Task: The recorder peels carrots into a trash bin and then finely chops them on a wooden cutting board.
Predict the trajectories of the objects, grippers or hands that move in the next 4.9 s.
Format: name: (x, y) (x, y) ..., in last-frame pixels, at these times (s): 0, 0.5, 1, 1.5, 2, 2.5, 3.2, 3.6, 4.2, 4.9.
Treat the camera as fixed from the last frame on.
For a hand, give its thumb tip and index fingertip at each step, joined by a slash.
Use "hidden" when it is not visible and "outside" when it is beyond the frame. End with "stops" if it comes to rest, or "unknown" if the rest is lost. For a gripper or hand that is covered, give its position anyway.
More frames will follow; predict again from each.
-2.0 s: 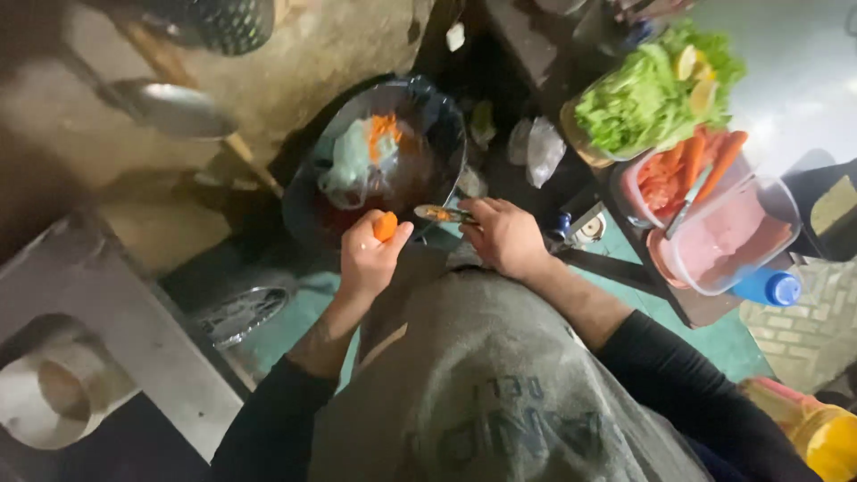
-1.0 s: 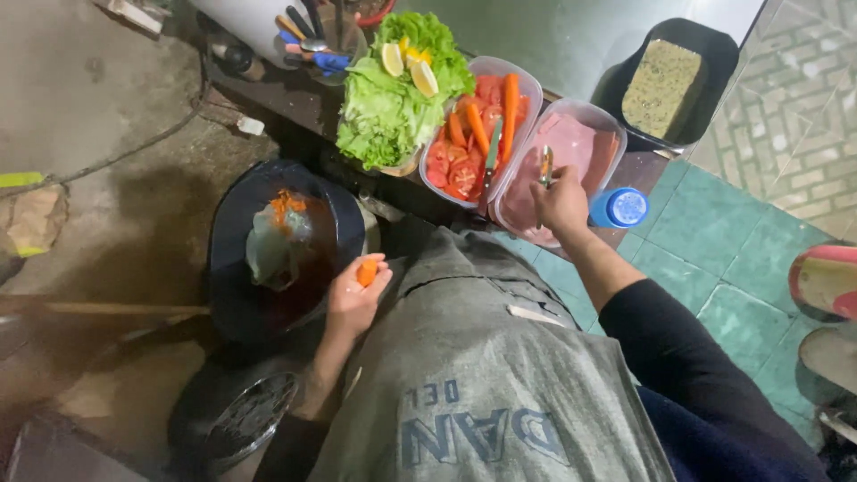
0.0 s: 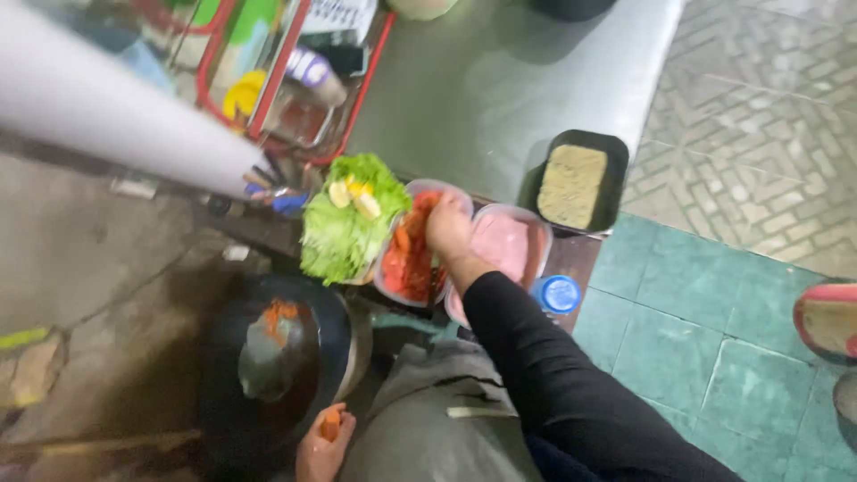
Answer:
single peeled carrot: (329, 424) (304, 418) (510, 440) hidden hidden hidden hidden hidden hidden hidden
pair of peeled carrots: (418, 225) (424, 233) (538, 464) (696, 421) outside outside (835, 426) (846, 334) outside outside
left hand: (352, 408)/(343, 400) (330, 405)/(320, 390) (535, 449)/(536, 429) (706, 433)/(714, 403) (763, 384)/(756, 370) outside (856, 436)/(820, 412) outside/(837, 331) outside outside
right hand: (443, 208)/(452, 194) (425, 260)/(432, 225) outside outside outside outside outside outside outside outside

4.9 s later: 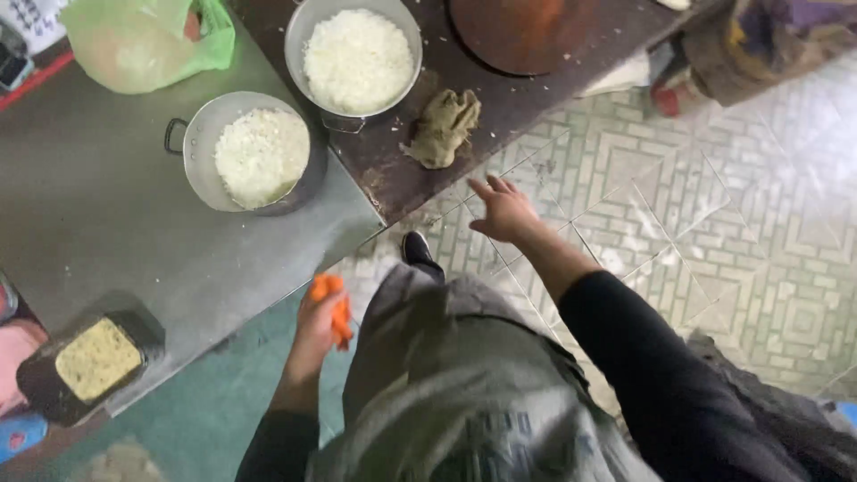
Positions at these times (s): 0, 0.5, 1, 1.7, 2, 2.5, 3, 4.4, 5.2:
single peeled carrot: hidden hidden hidden hidden hidden hidden hidden (513, 46) (529, 73)
pair of peeled carrots: (333, 308) (384, 364) (550, 362) (525, 345) (474, 313) (471, 162) (463, 125) (412, 137) (412, 137)
olive-brown cloth rag: (443, 127) (437, 103) (466, 130) (525, 134) (543, 63) outside hidden outside outside
large chef's knife with cream handle: hidden outside outside outside outside outside outside (620, 25) (559, 43)
round wooden cutting board: (525, 24) (525, 24) (525, 24) (525, 24) (525, 24) (525, 24) (504, 7) (491, 63) (491, 63)
left hand: (340, 284)/(338, 279) (392, 313)/(407, 321) (541, 340)/(544, 341) (539, 317)/(530, 313) (503, 282)/(491, 282) (500, 143)/(494, 132) (486, 103)/(469, 92) (516, 35)/(496, 48) (523, 64)/(520, 80)
right hand: (472, 222)/(473, 174) (447, 75)/(430, 65) (501, 114)/(489, 106) (532, 86)/(516, 89) (584, 60)/(572, 59) outside outside (641, 58)/(632, 52) (610, 70)/(609, 72)

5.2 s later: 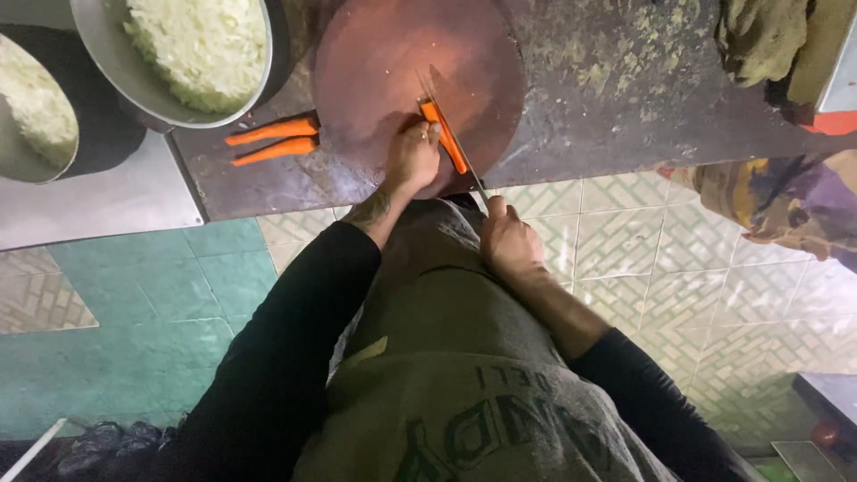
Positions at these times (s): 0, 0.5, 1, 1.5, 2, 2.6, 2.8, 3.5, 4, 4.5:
large chef's knife with cream handle: (459, 150) (456, 153) (454, 150) (454, 141) (447, 151) (446, 149) (445, 145) (456, 138) (454, 127) (450, 123)
left hand: (437, 124)/(434, 134) (437, 123)/(435, 134) (437, 121)/(434, 133) (435, 120)/(437, 136) (433, 121)/(433, 144) (431, 123)/(427, 148) (432, 131)/(430, 147) (442, 121)/(431, 122) stops
right hand: (488, 217)/(494, 212) (489, 223)/(504, 220) (482, 216)/(497, 214) (482, 212)/(495, 201) (478, 221)/(496, 211) (484, 221)/(499, 212) (492, 226)/(501, 207) (484, 203)/(500, 190) (483, 197)/(496, 183) (487, 189)/(495, 181)

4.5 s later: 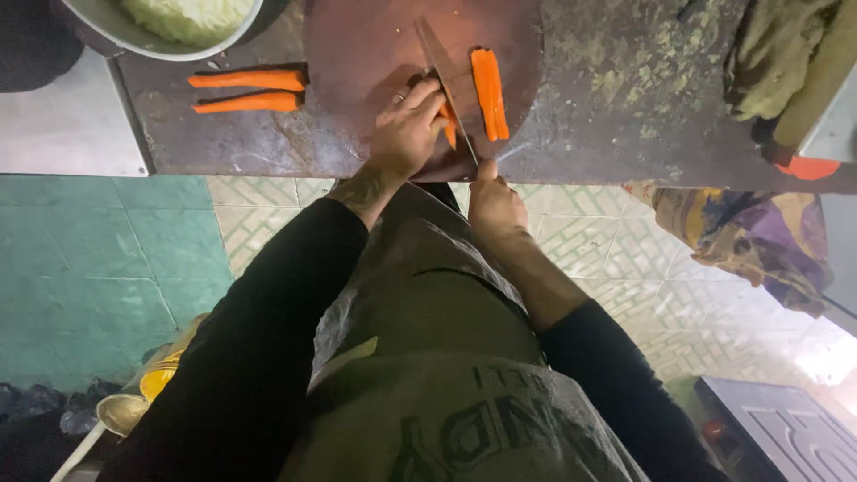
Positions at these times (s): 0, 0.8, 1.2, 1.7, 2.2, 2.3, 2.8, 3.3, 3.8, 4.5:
single peeled carrot: (449, 123) (445, 99) (457, 132) (463, 129) (461, 113) (458, 132) (455, 143) (450, 139) (450, 120) (443, 133)
large chef's knife with cream handle: (453, 107) (450, 113) (473, 133) (463, 136) (450, 117) (446, 129) (446, 136) (440, 135) (436, 114) (419, 124)
left hand: (441, 123)/(439, 98) (439, 118)/(437, 100) (441, 137)/(449, 122) (456, 137)/(458, 131) (444, 132)/(454, 123) (448, 128)/(462, 116) (441, 142)/(441, 136) (431, 142)/(433, 132) (429, 139)/(432, 129) (422, 147)/(421, 141)
right hand: (481, 184)/(490, 177) (468, 188)/(484, 180) (489, 206)/(509, 190) (487, 202)/(498, 203) (474, 203)/(489, 191) (476, 198)/(484, 191) (471, 202)/(479, 199) (459, 215)/(473, 195) (460, 197)/(468, 191) (452, 209)/(457, 199)

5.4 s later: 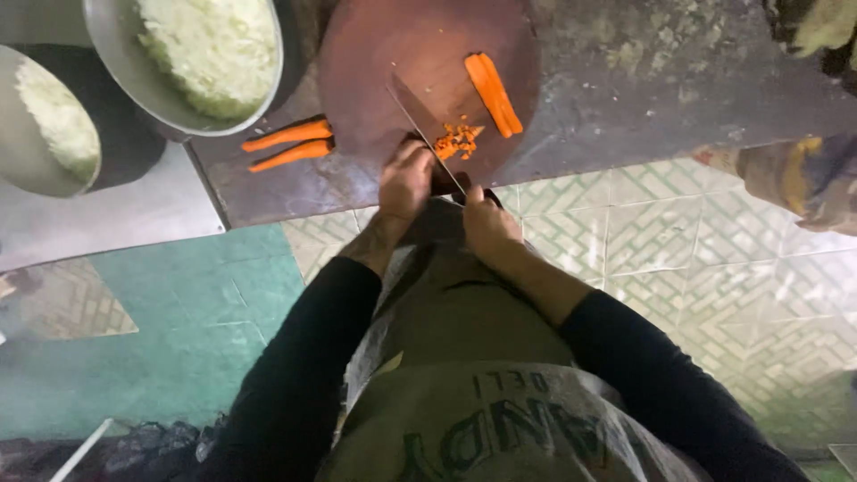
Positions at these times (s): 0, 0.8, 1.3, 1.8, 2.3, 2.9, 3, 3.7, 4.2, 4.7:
single peeled carrot: (457, 139) (514, 86) (443, 125) (442, 128) (442, 124) (443, 130) (442, 126) (458, 123) (453, 120) (457, 126)
large chef's knife with cream handle: (427, 138) (447, 170) (456, 100) (439, 102) (438, 107) (443, 111) (463, 111) (452, 113) (450, 113) (457, 124)
left hand: (438, 161)/(438, 157) (490, 85)/(491, 80) (445, 139)/(435, 121) (445, 143)/(437, 121) (442, 142)/(437, 126) (441, 148)/(437, 132) (442, 147)/(451, 129) (450, 131)/(447, 117) (447, 127)/(443, 124) (445, 133)/(441, 123)
right hand: (480, 215)/(485, 206) (483, 208)/(489, 201) (489, 174)/(505, 159) (484, 185)/(492, 176) (486, 186)/(493, 177) (481, 189)/(494, 179) (496, 192)/(514, 183) (503, 173)/(511, 175) (505, 187)/(512, 177) (502, 193)/(511, 185)

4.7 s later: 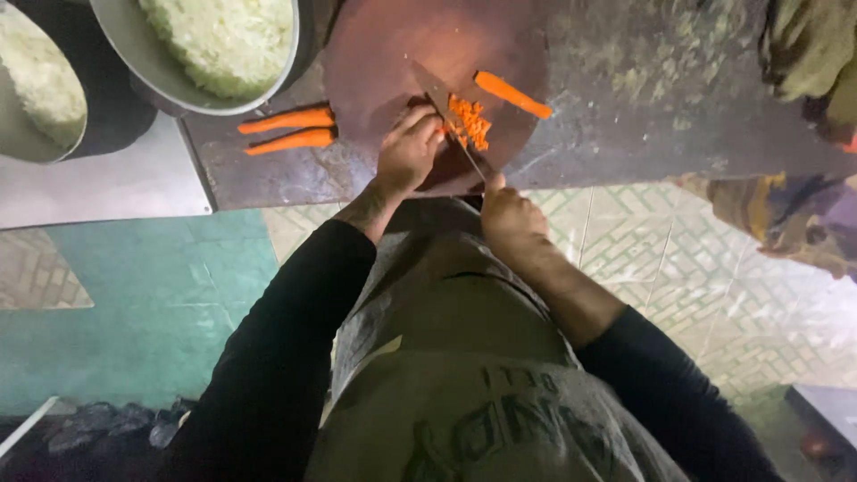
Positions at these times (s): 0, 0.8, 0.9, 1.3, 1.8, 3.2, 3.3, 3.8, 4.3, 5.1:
large chef's knife with cream handle: (450, 123) (439, 116) (441, 129) (437, 127) (440, 135) (445, 115) (445, 122) (438, 126) (441, 140) (428, 138)
left hand: (440, 132)/(436, 122) (432, 135)/(433, 124) (428, 134)/(427, 127) (427, 132)/(427, 126) (421, 135)/(425, 130) (441, 132)/(439, 132) (439, 135)/(440, 132) (436, 138)/(432, 133) (430, 145)/(430, 136) (420, 147)/(419, 141)
right hand: (490, 195)/(498, 187) (485, 196)/(491, 187) (488, 208)/(492, 195) (484, 203)/(487, 194) (489, 220)/(494, 209) (497, 191)/(503, 181) (494, 194)/(500, 184) (495, 200)/(496, 194) (489, 213)/(494, 203) (479, 208)/(484, 200)

